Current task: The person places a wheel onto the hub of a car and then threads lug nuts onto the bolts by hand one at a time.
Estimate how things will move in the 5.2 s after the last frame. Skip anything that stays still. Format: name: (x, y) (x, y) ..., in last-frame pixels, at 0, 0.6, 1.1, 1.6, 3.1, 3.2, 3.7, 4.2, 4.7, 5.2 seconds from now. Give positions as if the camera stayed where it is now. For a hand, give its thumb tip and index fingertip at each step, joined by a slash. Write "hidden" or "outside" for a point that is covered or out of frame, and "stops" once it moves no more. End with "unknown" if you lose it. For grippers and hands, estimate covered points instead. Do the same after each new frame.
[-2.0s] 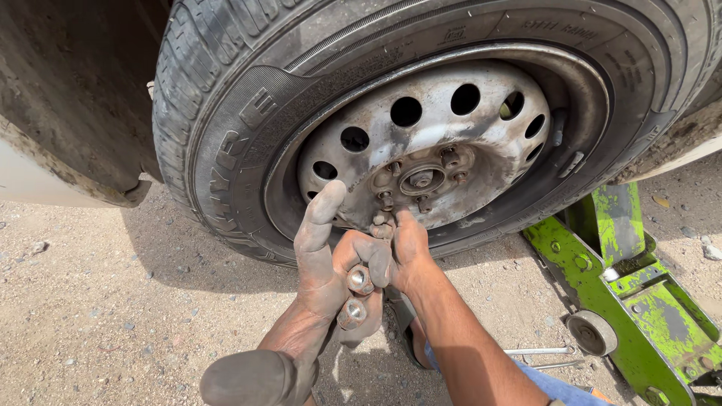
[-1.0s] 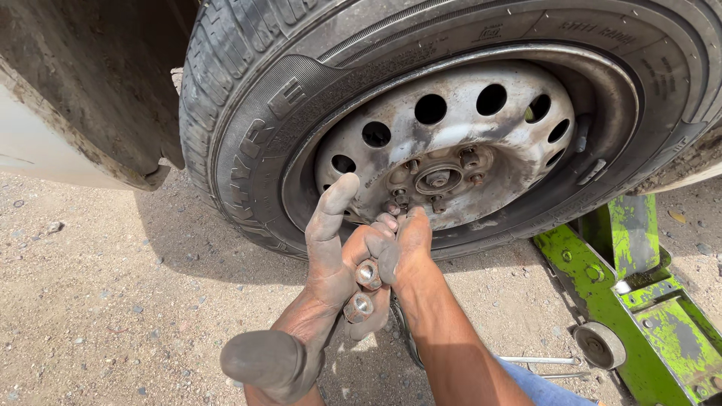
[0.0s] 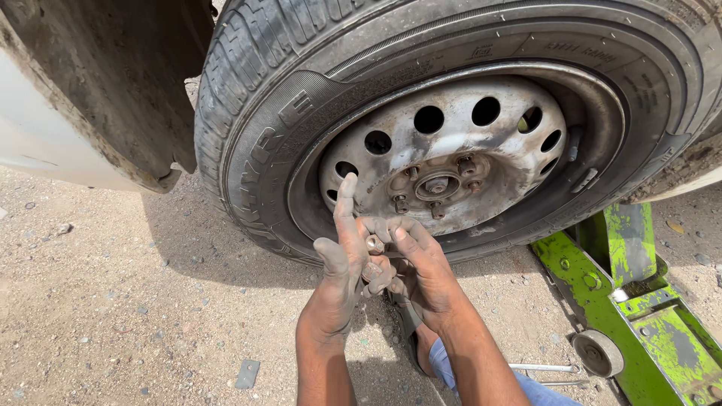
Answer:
metal lug nut: (375, 244) (418, 198) (409, 186) (407, 182) (412, 185) (411, 186) (409, 181) stops
metal lug nut: (371, 272) hidden hidden hidden hidden hidden hidden (379, 255) (494, 217) (473, 198)
left hand: (305, 246)/(347, 181) (341, 204)/(254, 175) (273, 207)/(202, 177) (272, 208)/(198, 177) (279, 217)/(200, 184) (284, 218)/(206, 186) (319, 230)/(330, 185) (303, 228)/(331, 175) (346, 214)/(262, 180) (337, 227)/(243, 183)
right hand: (403, 231)/(387, 230) (420, 203)/(423, 188) (404, 193)/(419, 184) (401, 191)/(416, 185) (418, 194)/(406, 211) (421, 189)/(400, 208) (418, 180)/(402, 201) (378, 265)/(368, 237) (484, 216)/(499, 208) (468, 203)/(482, 200)

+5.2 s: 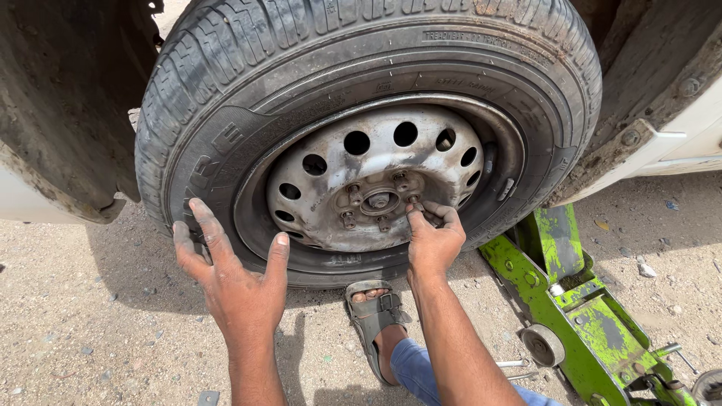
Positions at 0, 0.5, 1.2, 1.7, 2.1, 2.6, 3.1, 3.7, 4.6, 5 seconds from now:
right hand: (410, 210)/(422, 207) (410, 205)/(421, 206) (431, 206)/(417, 202) (409, 209)/(411, 206) (413, 209)/(417, 211) (424, 207)/(422, 204) (420, 206)/(419, 209) (409, 211)/(419, 208) (428, 207)/(422, 201) (405, 218)/(416, 217)

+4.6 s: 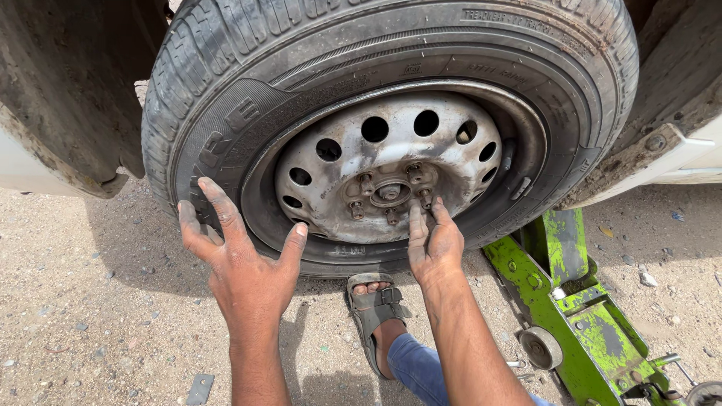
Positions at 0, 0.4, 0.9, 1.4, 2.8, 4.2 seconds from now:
metal lug nut: (426, 198) (425, 207) (429, 202) (426, 199) (492, 236) (459, 189)
steel car wheel with tire: (389, 192) (389, 192) (389, 192) (389, 192) (389, 192) (447, 172)
left hand: (304, 231)/(199, 180) (304, 230)/(203, 180) (307, 231)/(204, 179) (307, 231)/(202, 181) (298, 225)/(193, 180) (443, 88)/outside
right hand: (442, 203)/(436, 196) (419, 213)/(430, 212) (424, 211)/(435, 207) (423, 202)/(432, 205) (487, 242)/(489, 224) (456, 193)/(463, 192)

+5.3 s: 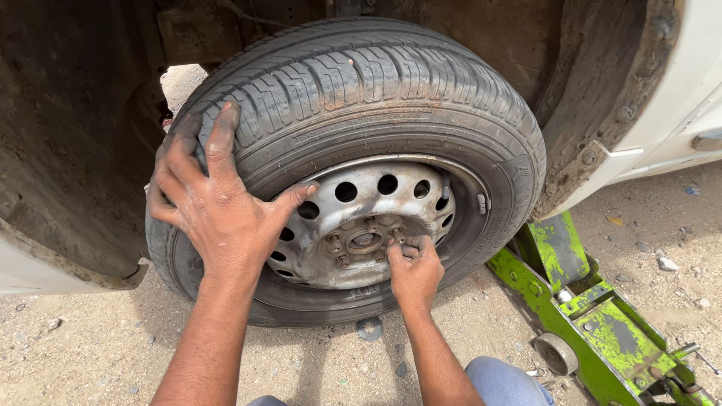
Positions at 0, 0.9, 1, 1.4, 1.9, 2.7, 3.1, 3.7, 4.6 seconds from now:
left hand: (317, 189)/(232, 113) (315, 193)/(230, 122) (315, 194)/(231, 123) (315, 197)/(228, 126) (316, 194)/(226, 124) (302, 195)/(223, 136) (307, 191)/(224, 136) (302, 195)/(222, 134) (307, 196)/(218, 131)
right hand: (393, 243)/(404, 245) (402, 237)/(393, 245) (405, 238)/(389, 247) (412, 235)/(388, 247) (387, 246)/(397, 237) (389, 246)/(399, 237) (394, 239)/(395, 241) (397, 237)/(394, 237) (384, 250)/(395, 243)

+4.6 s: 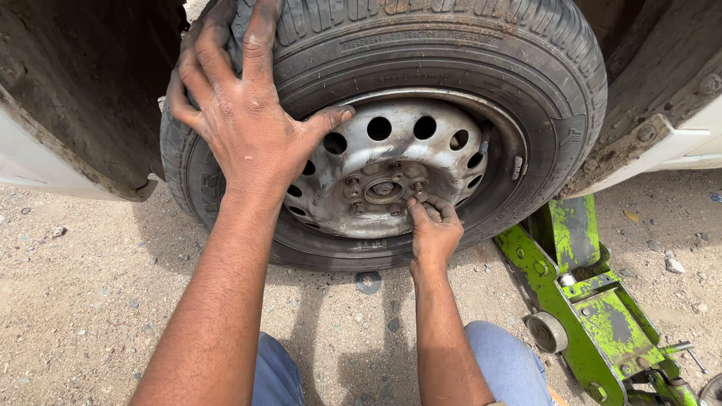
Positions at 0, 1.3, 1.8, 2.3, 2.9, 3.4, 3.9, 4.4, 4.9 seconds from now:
right hand: (412, 199)/(424, 194) (423, 194)/(432, 194) (430, 193)/(427, 198) (437, 196)/(434, 190) (417, 190)/(419, 200) (433, 189)/(422, 188) (432, 192)/(421, 189) (409, 195)/(414, 205) (423, 197)/(427, 191)

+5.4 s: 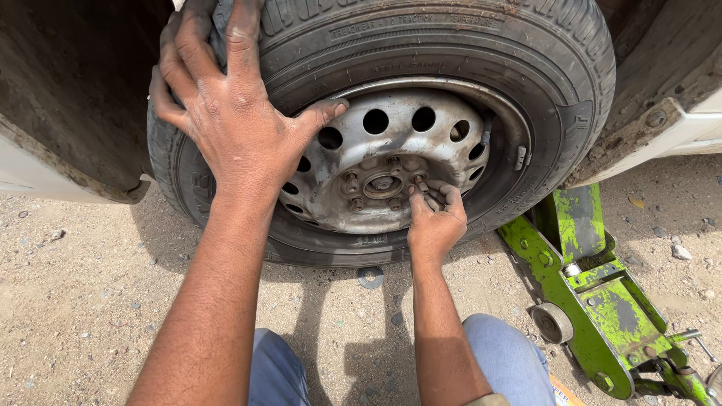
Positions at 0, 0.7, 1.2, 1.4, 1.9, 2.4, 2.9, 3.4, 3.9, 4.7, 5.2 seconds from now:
metal lug nut: (421, 186) (420, 182) (424, 182) (420, 184) (412, 186) (417, 181) (414, 184) (397, 168) (396, 167) (407, 170) (410, 169)
right hand: (414, 189)/(426, 184) (415, 183)/(425, 186) (434, 179)/(429, 186) (436, 183)/(426, 193) (406, 194)/(417, 191) (421, 184)/(417, 184) (411, 187)/(415, 188) (397, 164)/(387, 178) (395, 167)/(394, 174) (401, 168)/(405, 176) (402, 163)/(386, 187)

